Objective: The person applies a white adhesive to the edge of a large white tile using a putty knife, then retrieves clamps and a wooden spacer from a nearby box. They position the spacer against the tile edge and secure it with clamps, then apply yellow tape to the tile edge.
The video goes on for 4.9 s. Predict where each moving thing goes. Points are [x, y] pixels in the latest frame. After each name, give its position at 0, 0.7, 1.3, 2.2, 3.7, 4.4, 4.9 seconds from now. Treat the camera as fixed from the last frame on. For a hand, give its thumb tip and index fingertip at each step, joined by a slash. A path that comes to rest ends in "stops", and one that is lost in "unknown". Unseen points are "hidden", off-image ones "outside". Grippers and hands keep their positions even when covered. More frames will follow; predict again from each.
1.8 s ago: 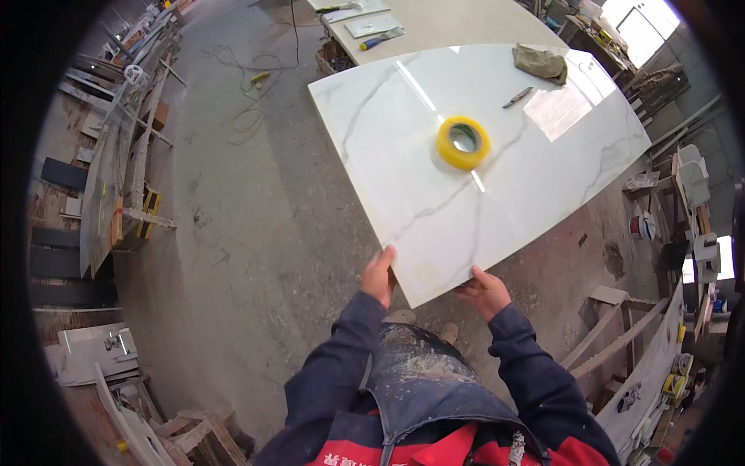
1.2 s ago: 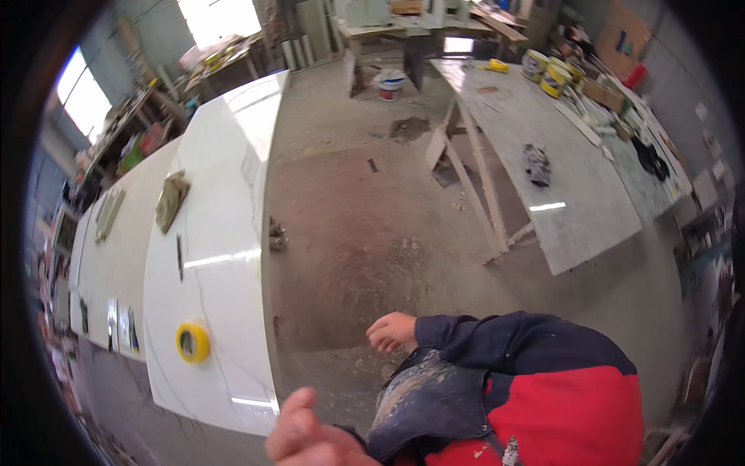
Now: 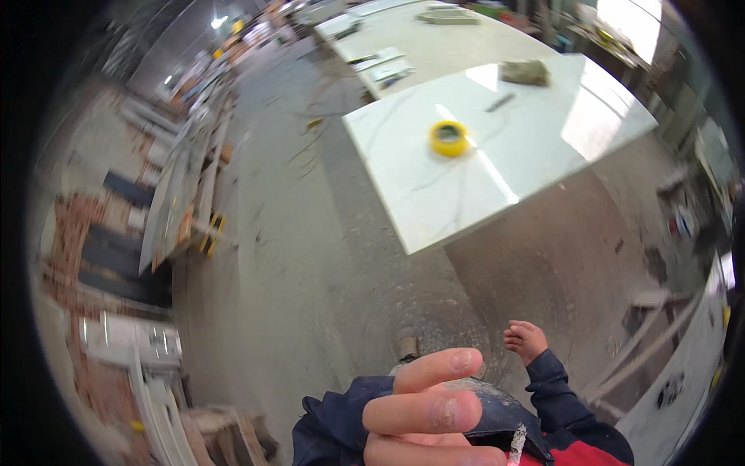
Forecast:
L-shaped beige spacer: hidden hidden hidden [173, 125] [175, 168] hidden hidden
left hand: outside [267, 331]/[266, 328] [251, 246]/[252, 248] [207, 154]/[209, 156] [172, 170]/[170, 178] [194, 115]/[194, 117] [211, 89]/[213, 89]
right hand: [514, 326]/[511, 323] [359, 291]/[361, 291] [298, 199]/[300, 204] [279, 133]/[282, 136] [249, 111]/[254, 111] [246, 118]/[250, 118] [264, 143]/[269, 144]

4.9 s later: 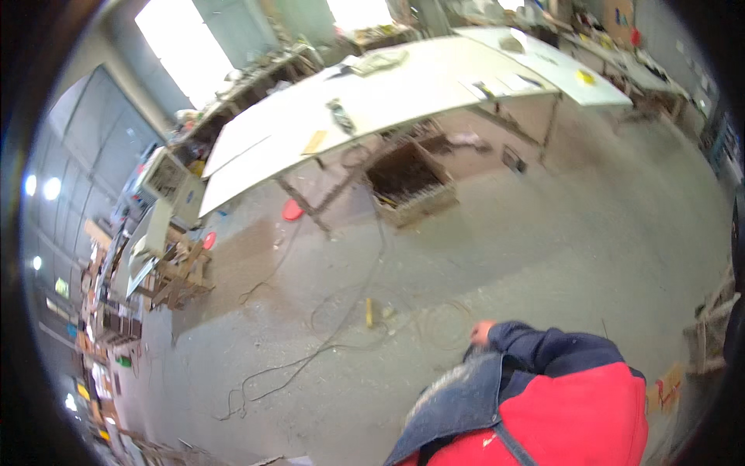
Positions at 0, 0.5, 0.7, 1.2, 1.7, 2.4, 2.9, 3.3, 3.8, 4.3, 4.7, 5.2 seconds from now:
L-shaped beige spacer: hidden [360, 157] [394, 116] [403, 104] [413, 108] hidden hidden hidden hidden hidden hidden hidden
L-shaped beige spacer: hidden [355, 168] [390, 122] [399, 106] [409, 101] stops
bunch of metal spring clamps: hidden hidden hidden hidden hidden [412, 190] [412, 190] [412, 199] [408, 199] [407, 190] [405, 171] [409, 177]
left hand: outside [355, 186]/[351, 185] [392, 134]/[387, 135] [409, 111]/[401, 115] [397, 232]/[395, 240] [467, 245]/[468, 250] [469, 229]/[471, 232] [470, 231]/[472, 234] [470, 233]/[472, 236] [464, 231]/[467, 233] [460, 229]/[463, 231] [457, 226]/[460, 229]
right hand: [472, 343]/[471, 337] [543, 300]/[543, 305] [552, 319]/[553, 324] [562, 232]/[561, 237] [520, 172]/[519, 175] [443, 181]/[441, 182] [419, 195]/[424, 188] [419, 203]/[421, 199] [420, 210]/[419, 206] [415, 190]/[416, 189] [403, 170]/[405, 170] [408, 177]/[409, 174]

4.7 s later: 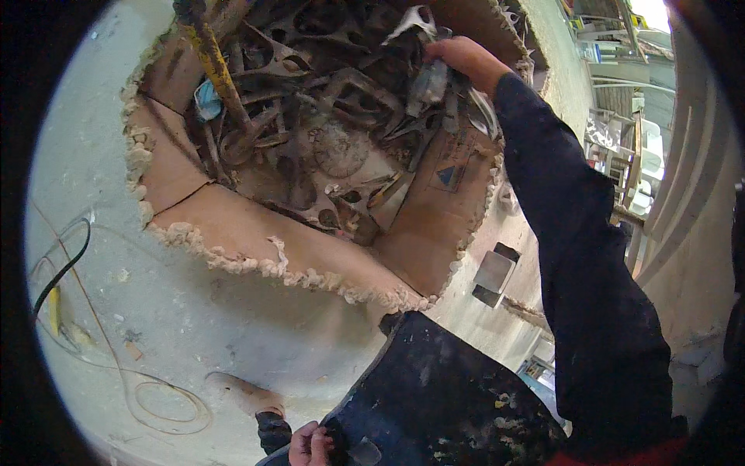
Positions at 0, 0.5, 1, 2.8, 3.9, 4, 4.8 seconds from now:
L-shaped beige spacer: hidden hidden hidden hidden outside outside [596, 438]
bunch of metal spring clamps: [436, 76] [406, 83] [486, 144] [606, 447] [603, 391] stops
left hand: [319, 434]/[320, 423] [320, 434]/[319, 423] outside/[291, 463] unknown
right hand: [426, 55]/[427, 60] [402, 70]/[412, 66] [486, 62]/[480, 65] [601, 444]/[598, 443] [607, 384]/[604, 381] [608, 383]/[605, 380] [590, 439]/[597, 425]

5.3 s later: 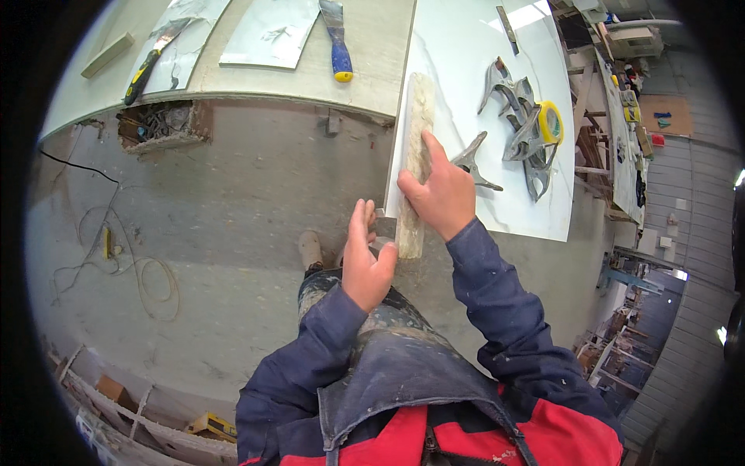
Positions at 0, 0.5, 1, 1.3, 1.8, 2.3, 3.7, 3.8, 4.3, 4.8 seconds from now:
large white marble-pattern tile: [483, 58] [483, 58] [483, 58] [483, 58] [483, 58] [451, 118] [472, 127] [474, 129] [469, 139] [460, 142]
L-shaped beige spacer: [414, 169] [412, 157] [408, 154] [410, 167] [414, 145] stops
left hand: [388, 244]/[361, 203] [356, 263]/[351, 238] [405, 241]/[379, 205] [400, 236]/[383, 207] [413, 244]/[391, 236] [422, 214]/[413, 204] [421, 205]/[415, 186] [422, 207]/[415, 186] [432, 216]/[426, 188] [430, 217]/[425, 190]
right hand: [407, 175]/[432, 135] [406, 157]/[431, 125] [403, 148]/[428, 119] [414, 162]/[432, 146] [491, 231]/[463, 230] [477, 225]/[466, 213] [541, 230]/[531, 213] [540, 232]/[531, 215] [538, 238]/[532, 219] [540, 241]/[534, 221]

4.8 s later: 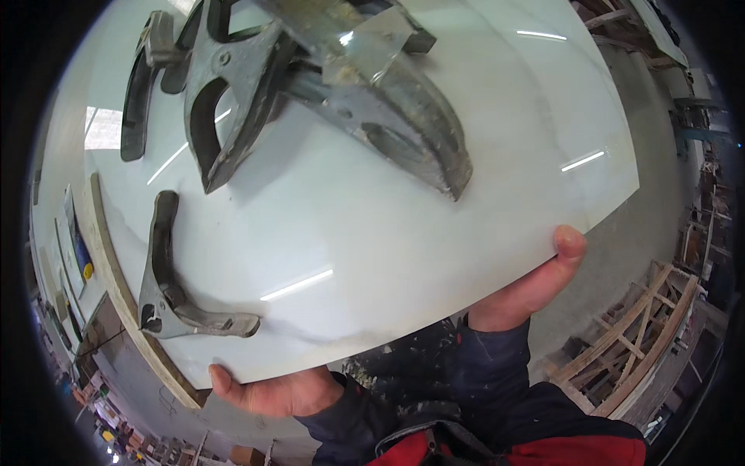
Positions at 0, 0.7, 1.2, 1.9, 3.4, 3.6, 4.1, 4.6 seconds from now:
large white marble-pattern tile: [338, 105] [268, 154] [280, 166] [293, 155] [294, 151] [298, 145] [295, 131] outside
L-shaped beige spacer: [126, 309] [143, 312] [142, 320] [145, 336] stops
left hand: [216, 372]/[212, 314] [198, 421]/[185, 373] [193, 410]/[179, 358] [233, 429]/[238, 387] [229, 382]/[209, 322] [231, 382]/[212, 326] [249, 398]/[252, 359] [193, 410]/[179, 358]
right hand: [567, 235]/[536, 183] [579, 201]/[559, 162] [583, 207]/[560, 167] [582, 204]/[563, 166] [598, 209]/[566, 172] [598, 206]/[569, 169] [589, 206]/[563, 162] [586, 215]/[561, 177]

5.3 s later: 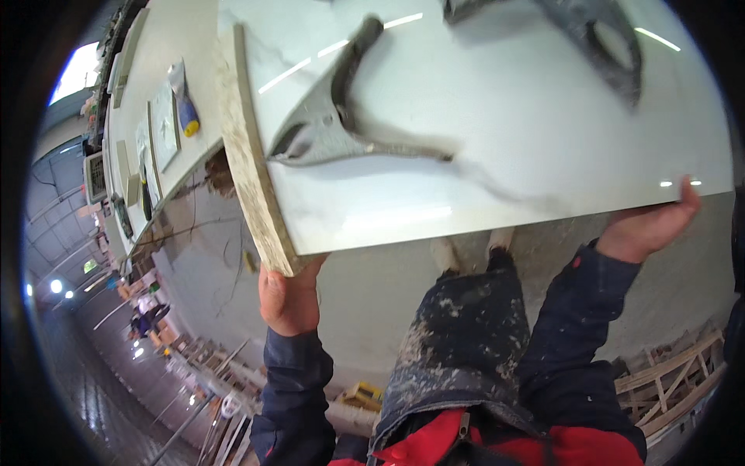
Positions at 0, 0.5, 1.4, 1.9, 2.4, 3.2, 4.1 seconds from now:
L-shaped beige spacer: [250, 169] [251, 144] [269, 137] [274, 133] [268, 136] [253, 164] [251, 167]
gray metal spring clamp: hidden outside outside outside [478, 358] [393, 216] [367, 228]
left hand: [271, 275]/[280, 219] [278, 254]/[292, 209] [302, 239]/[309, 204] [311, 232]/[317, 198] [306, 234]/[312, 199] [266, 256]/[276, 209] [273, 258]/[285, 212]
right hand: [688, 184]/[677, 152] [662, 275]/[653, 253] outside unknown

